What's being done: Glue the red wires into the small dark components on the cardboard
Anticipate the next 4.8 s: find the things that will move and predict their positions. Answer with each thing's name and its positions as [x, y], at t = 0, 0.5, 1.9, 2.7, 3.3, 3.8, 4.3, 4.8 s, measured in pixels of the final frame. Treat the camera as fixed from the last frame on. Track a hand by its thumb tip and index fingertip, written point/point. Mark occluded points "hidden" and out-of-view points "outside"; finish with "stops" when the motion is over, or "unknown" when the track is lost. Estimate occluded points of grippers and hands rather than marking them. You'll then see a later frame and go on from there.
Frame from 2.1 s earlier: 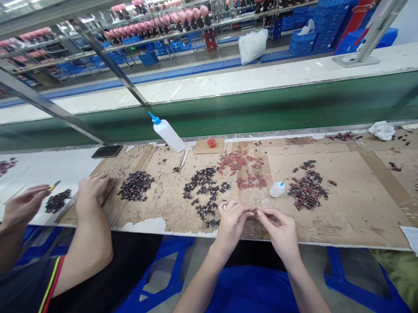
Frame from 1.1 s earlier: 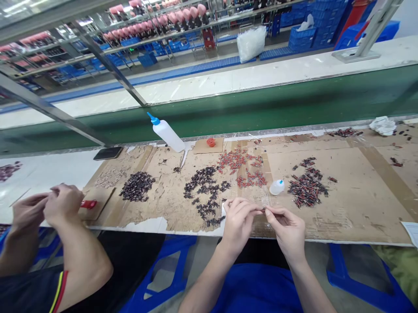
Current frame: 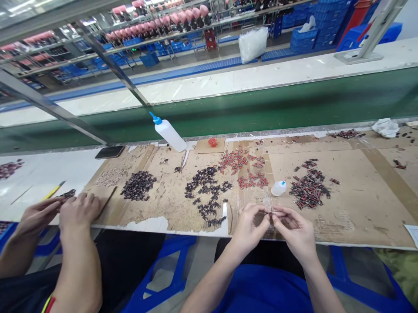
small glue bottle with blue nozzle: [279, 188] [279, 188] [276, 203] [276, 202] [293, 186] [282, 190] stops
left hand: [268, 216]/[272, 215] [223, 200]/[230, 201] [250, 210]/[251, 207] [251, 210]/[252, 207] [251, 209]/[252, 205] [238, 187]/[241, 189] [253, 201]/[258, 205] [252, 210]/[252, 202]
right hand: [271, 217]/[272, 210] [282, 197]/[300, 180] [272, 199]/[276, 209] [272, 198]/[274, 204] [285, 194]/[299, 192] [279, 194]/[300, 184] [261, 206]/[257, 203] [265, 203]/[263, 204]

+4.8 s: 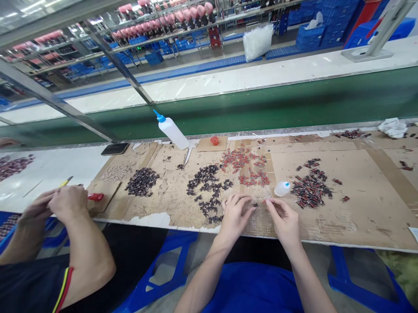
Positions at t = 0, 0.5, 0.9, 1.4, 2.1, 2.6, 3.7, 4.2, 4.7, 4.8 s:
small glue bottle with blue nozzle: [282, 189] [282, 189] [282, 189] [282, 189] [282, 189] [282, 189] [302, 199] [279, 202] stops
small dark component: [255, 205] [260, 205] [262, 206] [262, 206] [264, 207] hidden hidden hidden hidden hidden
left hand: [252, 208]/[253, 201] [254, 206]/[258, 207] [256, 207]/[262, 207] [260, 207]/[263, 206] [259, 211]/[263, 209] [230, 185]/[240, 180] [258, 205]/[259, 204] [254, 207]/[257, 204] stops
right hand: [265, 202]/[264, 203] [264, 205]/[262, 208] [264, 206]/[264, 209] [265, 206]/[265, 210] [265, 208]/[268, 201] [310, 199]/[317, 189] [300, 195]/[300, 195] [274, 199]/[278, 206] stops

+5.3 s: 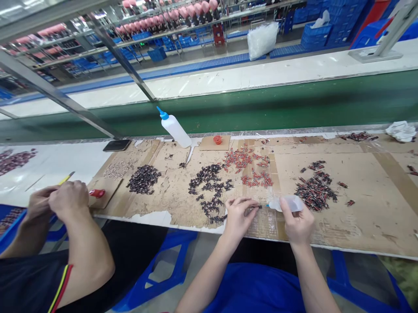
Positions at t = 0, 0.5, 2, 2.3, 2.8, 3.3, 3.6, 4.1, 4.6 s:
small glue bottle with blue nozzle: [285, 204] [280, 192] [280, 193] [280, 193] [280, 193] [280, 193] [280, 193] [279, 192] [291, 206]
small dark component: [260, 206] [259, 204] [260, 203] [263, 207] [266, 210] [268, 212] [297, 208] hidden hidden
short red wire: hidden hidden [271, 204] [267, 206] [268, 209] [270, 212] [300, 208] hidden hidden
left hand: [256, 209]/[259, 207] [248, 184]/[252, 184] [258, 207]/[260, 205] [257, 207]/[262, 208] [263, 212]/[267, 210] [266, 215]/[269, 214] [265, 204]/[268, 198] [231, 179]/[234, 182] [257, 209]/[260, 204]
right hand: [282, 199]/[283, 205] [274, 195]/[287, 190] [272, 210]/[271, 205] [268, 209]/[266, 209] [268, 211]/[266, 211] [270, 216]/[269, 211] [303, 211]/[299, 209] [274, 196]/[281, 190] [287, 205]/[289, 203]

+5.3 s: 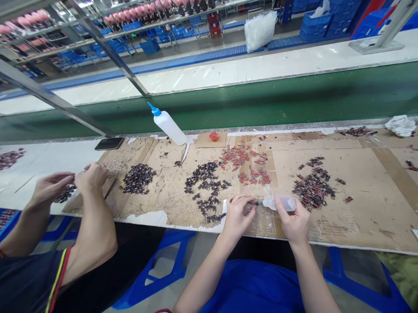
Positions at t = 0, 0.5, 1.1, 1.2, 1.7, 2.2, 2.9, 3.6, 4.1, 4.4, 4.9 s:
small glue bottle with blue nozzle: [279, 203] [280, 203] [279, 193] stops
small dark component: [255, 203] [256, 203] [256, 204] [256, 204] [256, 204] [256, 204] [260, 206] [263, 209] [266, 211] [299, 206] hidden
short red wire: hidden hidden hidden hidden [248, 186] [259, 197] [263, 205] [265, 208] [268, 211] [302, 206] hidden
left hand: [252, 207]/[257, 202] [253, 207]/[257, 202] [239, 181]/[241, 181] [242, 181]/[241, 180] [242, 187]/[246, 188] [249, 197]/[252, 197] [257, 207]/[260, 207] [260, 211]/[265, 210] [264, 215]/[267, 213] [248, 199]/[250, 192] [227, 185]/[237, 186]
right hand: [275, 199]/[280, 207] [276, 198]/[281, 207] [271, 196]/[289, 193] [271, 198]/[290, 191] [269, 208]/[269, 206] [263, 204]/[260, 204] [263, 208]/[261, 207] [266, 210]/[264, 211] [269, 215]/[268, 211] [305, 208]/[303, 206] [271, 197]/[279, 191]

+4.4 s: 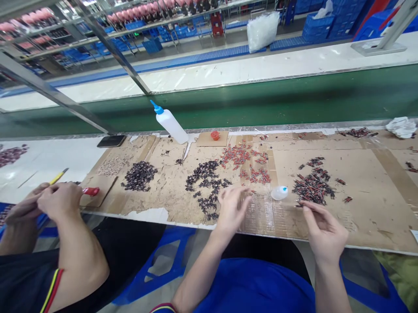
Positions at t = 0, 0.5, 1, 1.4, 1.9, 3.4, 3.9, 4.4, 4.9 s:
small glue bottle with blue nozzle: [280, 193] [279, 193] [292, 204] [290, 203] [276, 206] [282, 191] stops
small dark component: hidden hidden [252, 203] [249, 206] [253, 206] [253, 206] [255, 206] [258, 206] [258, 208]
short red wire: hidden hidden hidden hidden hidden [253, 192] [264, 204] [261, 204] [260, 207]
left hand: [248, 198]/[250, 191] [228, 184]/[237, 184] [247, 204]/[255, 204] [243, 204]/[251, 202] [251, 207]/[254, 204] [250, 198]/[252, 201] [260, 209]/[262, 209] [251, 205]/[256, 206] [255, 209]/[261, 211]
right hand: [305, 207]/[302, 205] [272, 196]/[279, 190] [283, 203]/[288, 198] [289, 197]/[286, 200] [271, 201]/[272, 206] [275, 200]/[300, 196] [272, 205]/[266, 208] [261, 208]/[259, 203] [260, 211]/[257, 209]

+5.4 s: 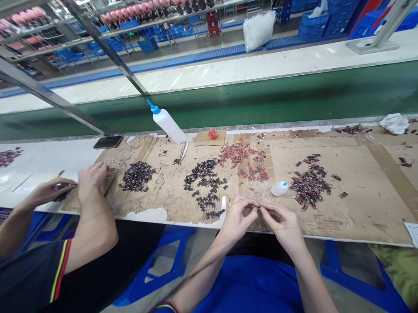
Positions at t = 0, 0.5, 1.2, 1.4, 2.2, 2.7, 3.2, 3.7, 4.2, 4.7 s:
small glue bottle with blue nozzle: [280, 188] [280, 188] [290, 190] [297, 194] [281, 205] [279, 204] [282, 203] [281, 185] stops
small dark component: [259, 206] [296, 200] hidden hidden hidden hidden hidden hidden hidden hidden
short red wire: [260, 206] [298, 199] hidden hidden hidden hidden hidden hidden hidden hidden
left hand: [256, 209]/[259, 208] [239, 192]/[245, 187] [223, 189]/[227, 186] [227, 192]/[231, 192] [252, 205]/[256, 200] [253, 205]/[256, 201] [253, 205]/[256, 201] [239, 184]/[242, 185] [256, 199]/[261, 202] [252, 203]/[257, 203]
right hand: [260, 210]/[257, 208] [299, 202]/[299, 196] [278, 194]/[289, 189] [290, 195]/[295, 189] [276, 200]/[278, 205] [275, 198]/[277, 203] [279, 197]/[279, 203] [274, 187]/[292, 186] [261, 205]/[260, 203] [263, 203]/[261, 202]

